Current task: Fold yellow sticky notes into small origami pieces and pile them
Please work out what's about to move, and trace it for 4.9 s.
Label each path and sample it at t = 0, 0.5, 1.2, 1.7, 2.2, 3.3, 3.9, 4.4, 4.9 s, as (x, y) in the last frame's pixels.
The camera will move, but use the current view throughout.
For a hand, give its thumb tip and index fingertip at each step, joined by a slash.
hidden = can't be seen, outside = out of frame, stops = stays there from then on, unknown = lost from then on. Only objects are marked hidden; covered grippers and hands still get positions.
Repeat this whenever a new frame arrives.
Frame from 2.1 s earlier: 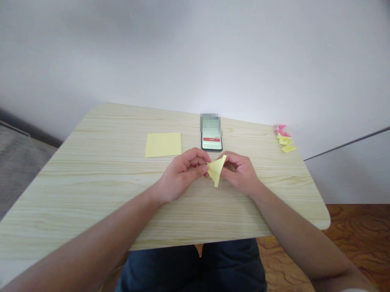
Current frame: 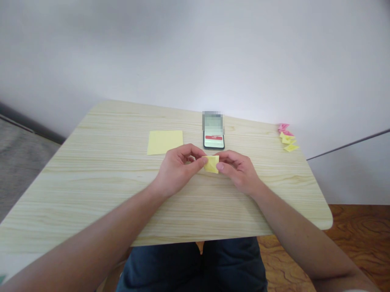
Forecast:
left hand: (209, 159)/(206, 160) (210, 157)/(206, 160) (210, 158)/(209, 155) (212, 165)/(209, 155) (212, 169)/(216, 171) (212, 169)/(215, 162) (213, 163)/(212, 165) (213, 166)/(212, 167) (209, 167)/(208, 161)
right hand: (217, 166)/(213, 161) (215, 167)/(214, 165) (216, 169)/(216, 168) (215, 169)/(217, 166) (217, 167)/(220, 159) (219, 165)/(217, 149) (220, 163)/(218, 164) (218, 164)/(216, 159) (219, 163)/(218, 163)

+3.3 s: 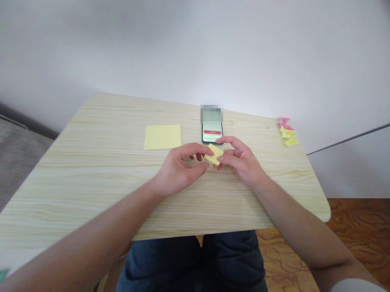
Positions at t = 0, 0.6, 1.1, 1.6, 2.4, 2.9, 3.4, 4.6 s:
folded yellow sticky note: (214, 154) (213, 160) (213, 163) (212, 157) (212, 158) (211, 160) (211, 160) (208, 158)
left hand: (211, 163)/(213, 156) (212, 158)/(211, 160) (212, 160)/(211, 162) (207, 161)/(206, 155) (207, 159)/(207, 158) (207, 159)/(208, 157) (208, 158)/(205, 154) (209, 154)/(213, 149)
right hand: (218, 159)/(216, 144) (219, 158)/(217, 159) (217, 158)/(215, 154) (218, 157)/(217, 157) (216, 158)/(218, 157) (217, 159)/(216, 160) stops

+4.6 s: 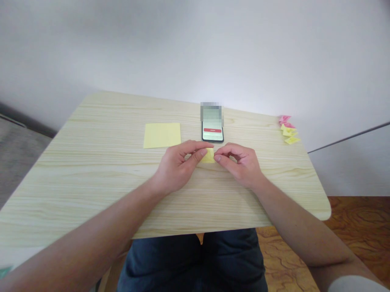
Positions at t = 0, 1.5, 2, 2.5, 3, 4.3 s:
folded yellow sticky note: (208, 156) (210, 165) (214, 167) (214, 165) (215, 165) (213, 152)
left hand: (209, 152)/(213, 147) (211, 156)/(208, 156) (213, 158)/(211, 158) (212, 160)/(210, 158) (210, 162)/(210, 160) (212, 156)/(207, 167)

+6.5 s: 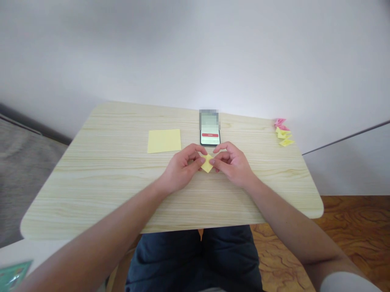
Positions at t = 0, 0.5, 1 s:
folded yellow sticky note: (207, 163) (210, 175) (213, 174)
left hand: (206, 159)/(207, 155) (204, 179)/(211, 176) (209, 183)/(212, 179)
right hand: (211, 161)/(214, 154) (215, 177)/(214, 175) (221, 184)/(215, 178)

